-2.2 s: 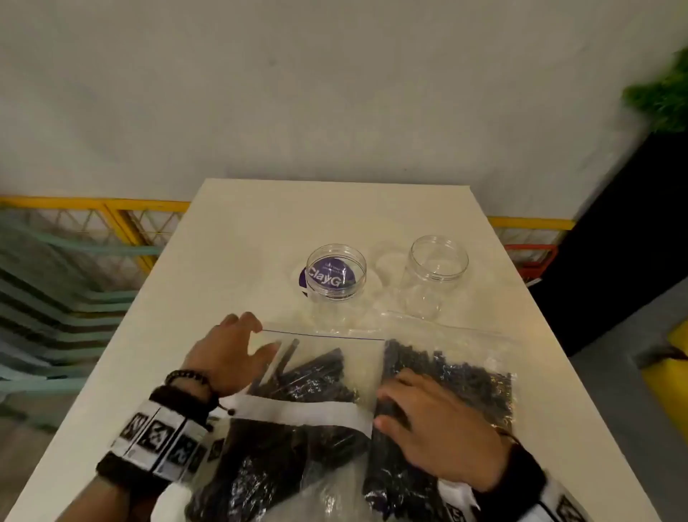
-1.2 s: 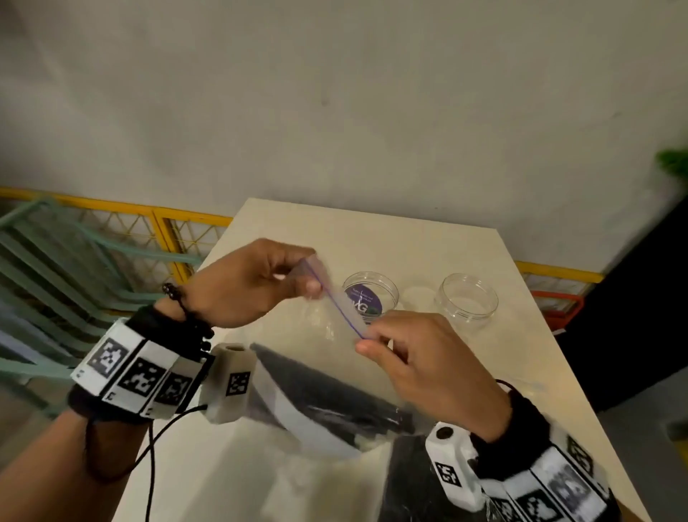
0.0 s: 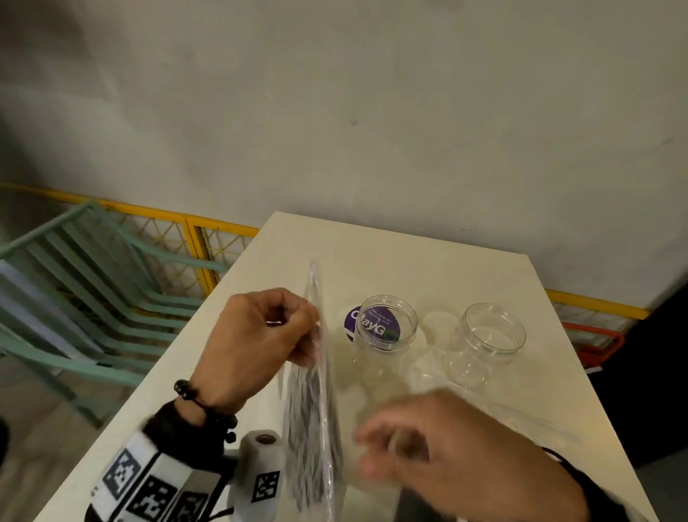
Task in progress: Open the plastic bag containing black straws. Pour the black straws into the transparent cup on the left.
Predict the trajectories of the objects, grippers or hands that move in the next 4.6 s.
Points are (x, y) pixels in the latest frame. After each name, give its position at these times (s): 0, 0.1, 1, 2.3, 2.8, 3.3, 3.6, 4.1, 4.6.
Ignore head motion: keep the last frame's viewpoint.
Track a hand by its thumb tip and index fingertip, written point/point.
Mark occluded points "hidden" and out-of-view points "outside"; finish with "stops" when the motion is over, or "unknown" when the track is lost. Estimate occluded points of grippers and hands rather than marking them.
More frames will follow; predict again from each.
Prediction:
clear plastic bag with purple zip line: (314, 409) (325, 424) (353, 432) (363, 433) (377, 399) (393, 340) (417, 317) (367, 343) (356, 343)
bundle of thick black straws: (310, 436) (321, 454) (342, 443) (358, 463) (377, 447) (378, 372) (400, 353) (367, 348) (353, 360)
left hand: (309, 309)/(315, 327) (336, 344)/(338, 357) (332, 349)/(356, 343) (386, 385)/(377, 393) (410, 255)/(397, 268) (487, 217)/(456, 216) (291, 203)/(266, 141) (399, 416)/(388, 353) (381, 410)/(367, 380)
right hand: (354, 464)/(347, 440) (347, 378)/(353, 389) (375, 397)/(379, 368) (392, 436)/(367, 383) (464, 406)/(446, 330) (417, 382)/(404, 351) (446, 374)/(450, 337) (397, 353)/(387, 377) (416, 344)/(413, 346)

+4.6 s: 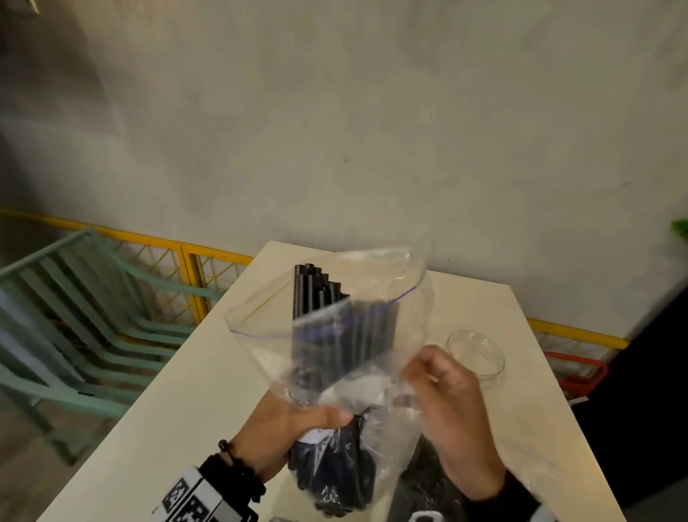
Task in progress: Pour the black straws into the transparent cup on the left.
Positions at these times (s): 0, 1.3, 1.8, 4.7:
clear plastic bag with purple zip line: (342, 366) (405, 376) (428, 374) hidden
bundle of thick black straws: (339, 382) (392, 353) (412, 342) hidden
left hand: (362, 428)/(352, 402) (364, 325)/(353, 328) (387, 387)/(396, 387) unknown
right hand: (397, 367)/(394, 369) (364, 416)/(371, 378) (370, 405)/(382, 397) unknown

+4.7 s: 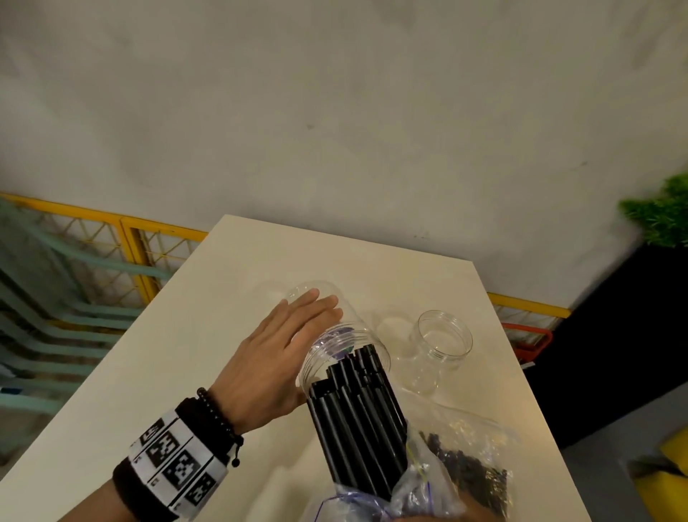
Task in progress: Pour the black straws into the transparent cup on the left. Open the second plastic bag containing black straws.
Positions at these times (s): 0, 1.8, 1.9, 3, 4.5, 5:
clear plastic bag with purple zip line: hidden hidden (343, 363) (467, 416) (249, 354) (249, 354)
bundle of thick black straws: hidden hidden (351, 351) (346, 309) (355, 306) (355, 306)

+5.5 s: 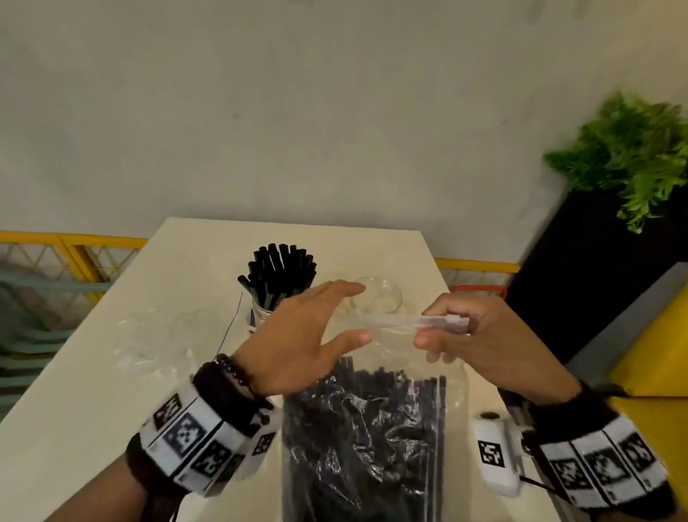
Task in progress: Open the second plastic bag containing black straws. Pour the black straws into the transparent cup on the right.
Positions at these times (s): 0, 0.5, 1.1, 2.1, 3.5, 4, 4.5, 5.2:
clear plastic bag with white slider: (374, 420) (376, 396) (459, 397) (375, 372) (386, 371) (447, 339) (450, 285) (409, 309)
bundle of thin black straws: (365, 447) (353, 433) (440, 429) (364, 388) (364, 386) (392, 369) (393, 327) (402, 338)
left hand: (371, 331)/(369, 289) (344, 344)/(342, 356) (414, 319)/(388, 262) (347, 311)/(352, 321) (374, 316)/(377, 312) (442, 226)/(430, 226) (319, 212)/(316, 193) (351, 367)/(337, 376)
right hand: (414, 338)/(421, 339) (471, 289)/(487, 278) (545, 361)/(521, 350) (361, 301)/(362, 304) (440, 329)/(439, 313) (425, 448)/(436, 341) (398, 366)/(408, 323) (376, 376)/(391, 310)

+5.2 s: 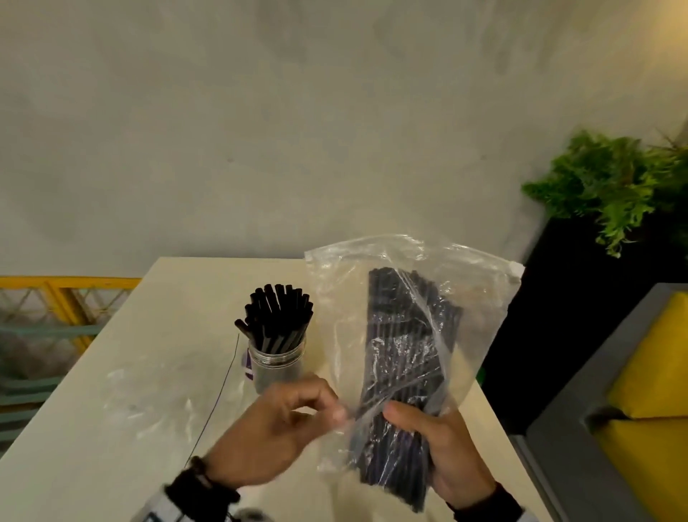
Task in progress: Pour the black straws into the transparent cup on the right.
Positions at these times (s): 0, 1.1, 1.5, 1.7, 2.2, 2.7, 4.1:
clear plastic bag with white slider: (409, 350) (341, 409) (323, 402) (326, 389) (372, 381) (385, 398) (398, 414)
bundle of thin black straws: (404, 382) (343, 409) (329, 402) (329, 389) (371, 381) (377, 387) (404, 376)
left hand: (355, 416)/(341, 425) (377, 465)/(372, 435) (350, 433)/(361, 414) (350, 395)/(348, 361) (342, 327)/(322, 325) (345, 360)/(350, 358) (367, 464)/(379, 455)
right hand: (381, 425)/(390, 351) (412, 339)/(397, 317) (381, 408)/(363, 404) unknown

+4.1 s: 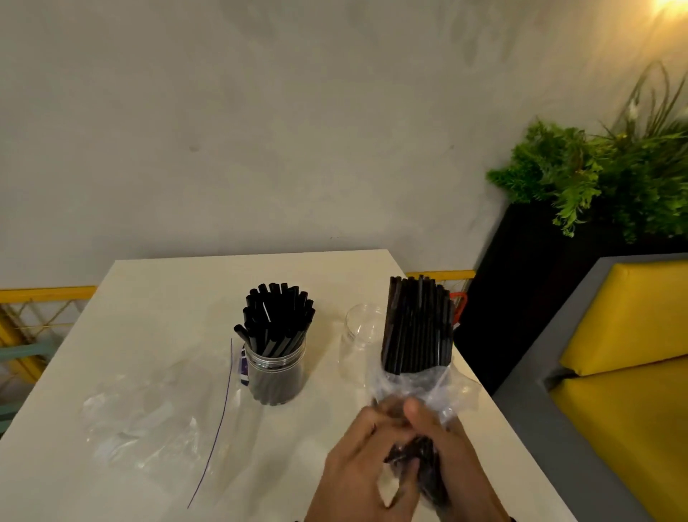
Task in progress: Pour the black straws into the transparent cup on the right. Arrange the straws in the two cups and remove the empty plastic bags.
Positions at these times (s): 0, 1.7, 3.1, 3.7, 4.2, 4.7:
clear plastic bag with white slider: (421, 404) (452, 459) (378, 305) (423, 272) (398, 392) (381, 475)
bundle of thin black straws: (417, 366) (417, 425) (362, 353) (362, 353) (374, 340) (375, 339)
transparent plastic cup: (363, 342) (368, 376) (357, 401) (360, 401) (368, 380) (366, 379)
left hand: (402, 458)/(418, 448) (341, 409)/(375, 340) (378, 423)/(347, 357) (381, 420)/(345, 356) (387, 399)/(355, 347) (374, 388)/(317, 336)
right hand: (464, 416)/(492, 412) (448, 516)/(458, 486) (392, 263)/(420, 291) (456, 235)/(469, 270) unknown

